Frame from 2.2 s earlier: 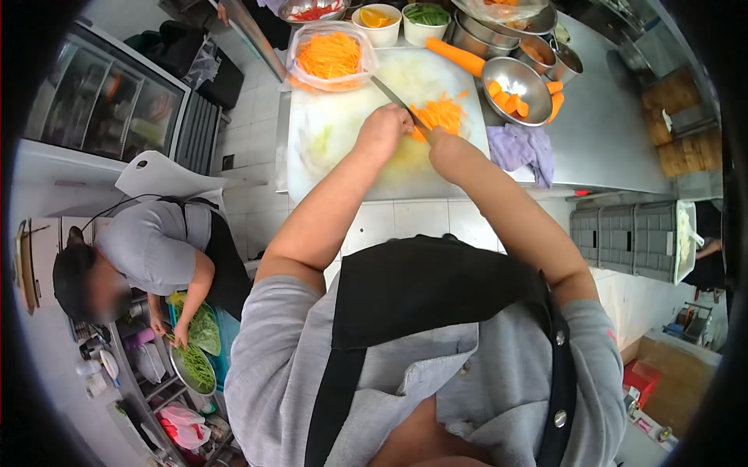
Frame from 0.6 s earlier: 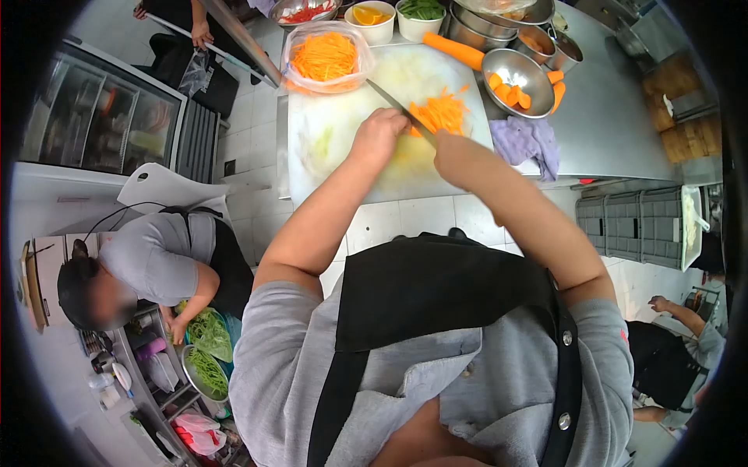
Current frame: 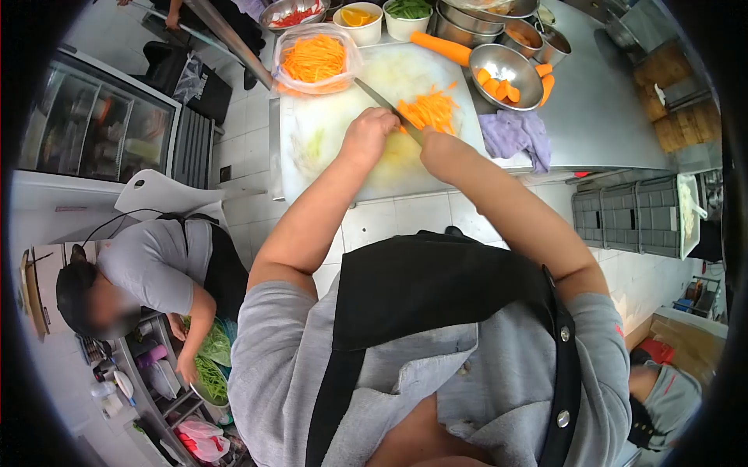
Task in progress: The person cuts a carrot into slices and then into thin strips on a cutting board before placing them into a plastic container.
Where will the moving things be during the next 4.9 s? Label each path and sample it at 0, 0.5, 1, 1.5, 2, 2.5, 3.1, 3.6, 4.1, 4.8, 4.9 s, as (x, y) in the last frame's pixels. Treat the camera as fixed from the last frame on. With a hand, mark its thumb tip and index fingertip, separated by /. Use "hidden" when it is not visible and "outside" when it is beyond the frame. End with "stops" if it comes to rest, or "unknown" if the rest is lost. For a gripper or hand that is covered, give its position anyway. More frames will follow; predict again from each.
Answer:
yellow-handled chef's knife: (416, 134) (416, 134) (416, 134) (411, 136) (417, 134) (445, 123) (460, 116) (455, 112) (471, 133) (502, 140) (495, 136)
left hand: (392, 130)/(396, 127) (390, 130)/(391, 127) (390, 130)/(392, 128) (388, 132)/(389, 130) (387, 133)/(388, 130) (393, 124)/(390, 114) (392, 101)/(389, 98) (406, 106)/(406, 92) (425, 137)/(447, 113) (451, 130)/(479, 102) (460, 140)/(487, 117)

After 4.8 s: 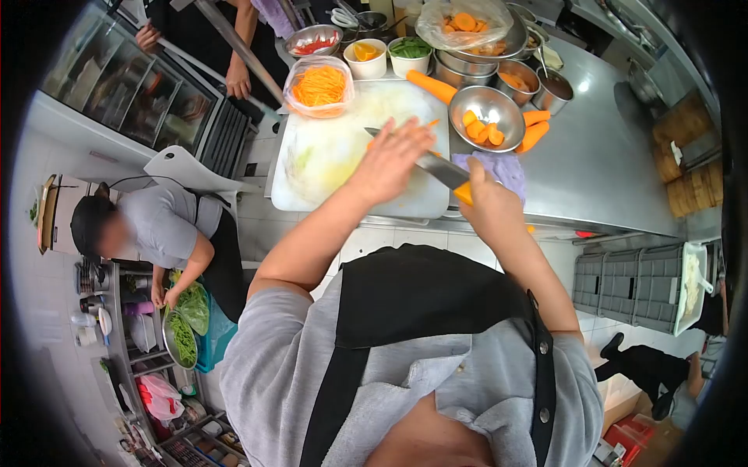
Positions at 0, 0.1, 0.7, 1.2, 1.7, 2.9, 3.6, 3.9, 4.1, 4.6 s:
yellow-handled chef's knife: (450, 175) (443, 170) (465, 163) (439, 172) (453, 161) (408, 166) (415, 151) stops
pile of thin carrot strips: (389, 145) (387, 145) (397, 149) (402, 150) (408, 145) (379, 130) (324, 84) (308, 67) (325, 77) (319, 84)
left hand: (403, 161)/(432, 137) (413, 171)/(440, 152) (363, 144)/(355, 123) (386, 134)/(380, 124) (421, 144)/(378, 130) (385, 124)/(378, 119) (320, 89)/(315, 83) (313, 69)/(305, 65) (320, 77)/(308, 75) (327, 79)/(307, 74)
right hand: (468, 201)/(475, 165) (457, 196)/(462, 154) (479, 199)/(485, 180) (445, 197)/(452, 190) (457, 174)/(457, 174) (410, 187)/(412, 174) (419, 164)/(422, 168) stops

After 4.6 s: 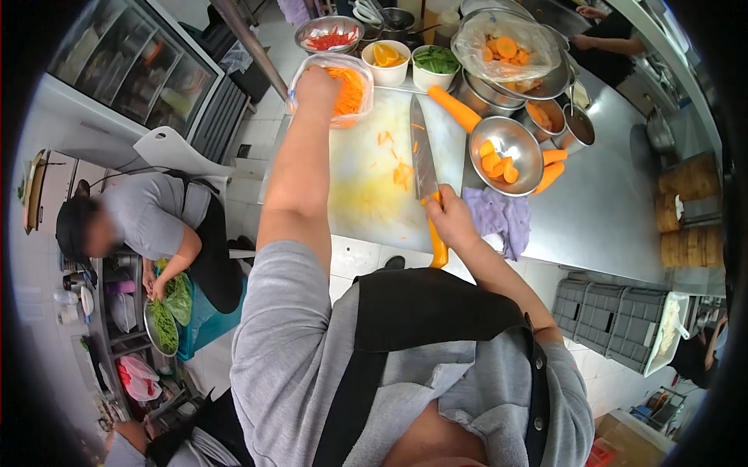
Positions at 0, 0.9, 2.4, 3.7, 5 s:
yellow-handled chef's knife: (427, 179) (447, 186) (426, 240) (374, 135) (456, 199)
small bunch of carrot scraps: (402, 174) (402, 174) hidden (358, 102) hidden
left hand: (340, 81)/(318, 72) (396, 133)/(389, 117) (398, 179)/(370, 163) (360, 61)/(336, 54) (377, 59)/(372, 61)
right hand: (428, 200)/(436, 197) (455, 203)/(456, 184) (438, 259)/(437, 234) (377, 152)/(377, 126) (469, 222)/(468, 198)

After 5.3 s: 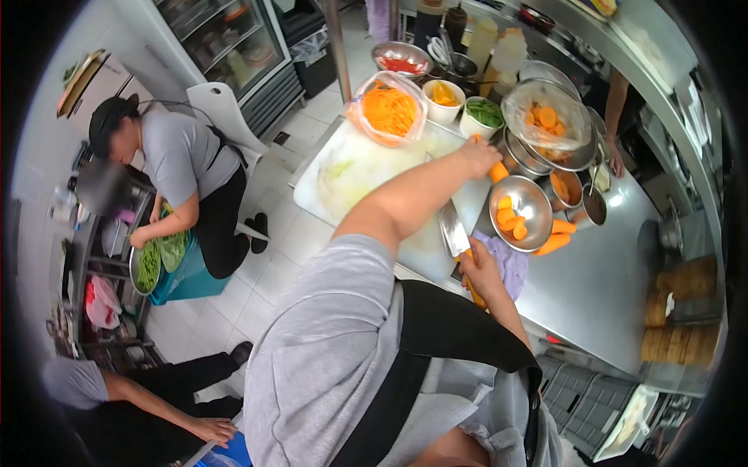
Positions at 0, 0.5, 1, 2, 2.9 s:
long peeled carrot: (490, 160) (455, 132) (416, 206) (417, 215) (412, 212)
left hand: (483, 168)/(496, 163) (452, 148)/(458, 126) (424, 217)/(433, 187) (427, 212)/(427, 206) (432, 222)/(427, 199)

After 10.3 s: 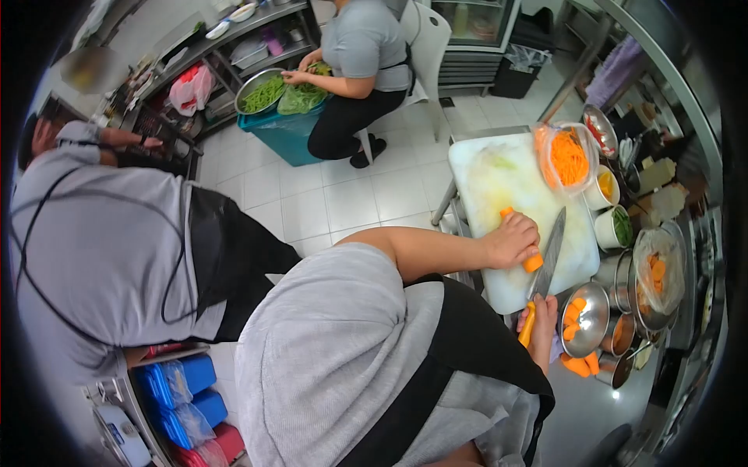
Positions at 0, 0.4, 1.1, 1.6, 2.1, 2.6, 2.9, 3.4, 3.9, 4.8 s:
yellow-handled chef's knife: (540, 284) (541, 286) (553, 292) (567, 297) (573, 300) (560, 281) (543, 284) (544, 281) (543, 296) (537, 292)
right hand: (539, 295)/(541, 301) (539, 296)/(539, 297) (543, 308)/(547, 310) (559, 318)/(562, 320) (559, 317)/(559, 319) (546, 311)/(548, 310) (541, 304)/(542, 303) (539, 304)/(543, 300) (535, 316)/(541, 316) (533, 312)/(534, 312)

